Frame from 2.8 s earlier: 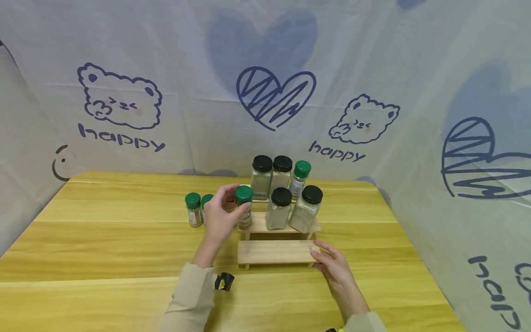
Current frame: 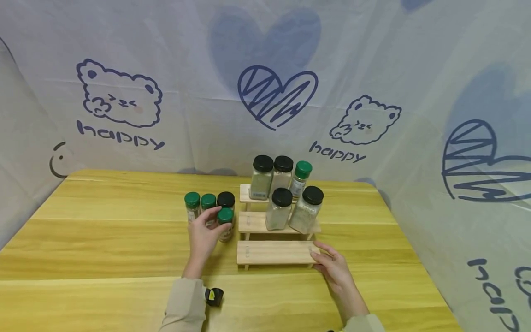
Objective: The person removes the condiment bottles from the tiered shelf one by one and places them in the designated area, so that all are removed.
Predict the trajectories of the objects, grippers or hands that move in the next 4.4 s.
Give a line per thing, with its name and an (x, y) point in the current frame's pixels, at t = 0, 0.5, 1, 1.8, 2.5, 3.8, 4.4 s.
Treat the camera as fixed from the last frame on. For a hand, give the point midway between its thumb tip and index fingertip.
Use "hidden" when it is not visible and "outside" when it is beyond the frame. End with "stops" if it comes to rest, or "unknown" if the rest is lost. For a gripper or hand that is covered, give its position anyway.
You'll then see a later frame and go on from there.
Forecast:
left hand: (227, 213) (226, 213) (222, 215) (225, 219) (246, 216) (280, 201) (280, 199)

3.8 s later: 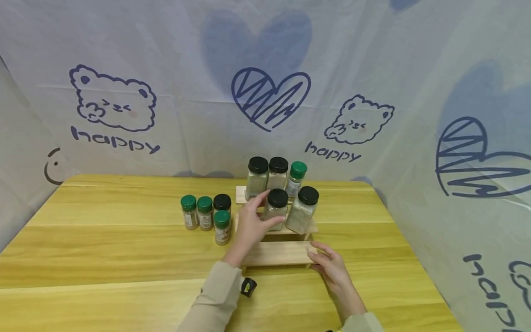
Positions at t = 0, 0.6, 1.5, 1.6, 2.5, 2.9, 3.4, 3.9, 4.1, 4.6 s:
black-capped square jar of gray-beige spice: (275, 210) (276, 210) (266, 215) (262, 216) (242, 225) (232, 226) (217, 226) (205, 226) (200, 225) (198, 224)
left hand: (276, 202) (276, 200) (265, 205) (262, 205) (243, 215) (233, 217) (219, 217) (206, 217) (202, 217) (199, 216)

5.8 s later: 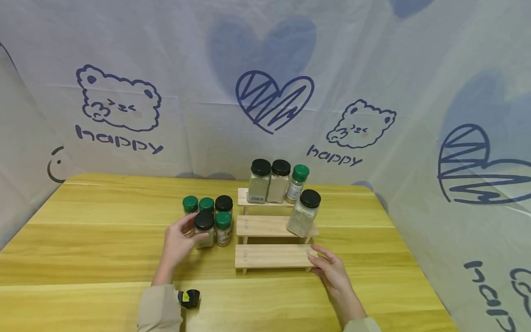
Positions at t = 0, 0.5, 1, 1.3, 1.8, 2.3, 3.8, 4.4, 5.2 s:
left hand: (205, 221) (206, 220) (204, 218) (203, 219) (197, 221) (197, 220) (243, 215) (265, 213) (294, 208)

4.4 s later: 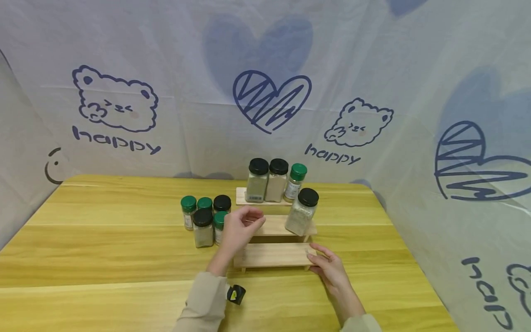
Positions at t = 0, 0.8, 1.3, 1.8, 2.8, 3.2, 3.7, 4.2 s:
large black-capped jar of pale seasoning: (302, 212) (302, 212) (302, 212) (303, 212) (304, 214) (304, 215) (296, 218) (284, 220)
left hand: (263, 212) (292, 207) (303, 204) (302, 203) (302, 205) (301, 206) (294, 210) (282, 213)

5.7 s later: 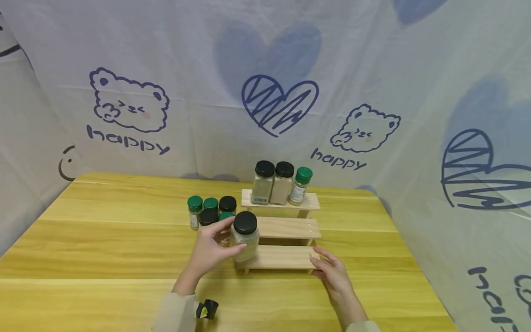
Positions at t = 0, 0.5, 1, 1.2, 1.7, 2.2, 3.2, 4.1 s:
large black-capped jar of pale seasoning: (245, 237) (229, 242) (212, 245) (205, 244) (189, 245) (185, 235) (185, 227) (186, 225)
left hand: (242, 228) (225, 233) (209, 234) (202, 235) (187, 235) (184, 226) (184, 218) (175, 213)

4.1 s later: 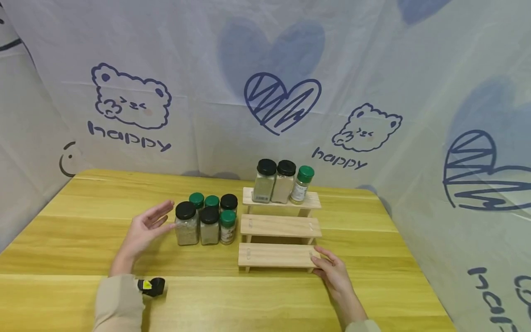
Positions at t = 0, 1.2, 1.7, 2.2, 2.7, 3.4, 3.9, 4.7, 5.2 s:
black-capped square jar of green spice: (265, 181) (265, 181) (265, 181) (265, 181) (265, 181) (265, 181) (264, 180) (260, 181) (250, 183)
left hand: (176, 211) (192, 208) (217, 204) (236, 199) (247, 186) (259, 172) (264, 172) (259, 174) (250, 176)

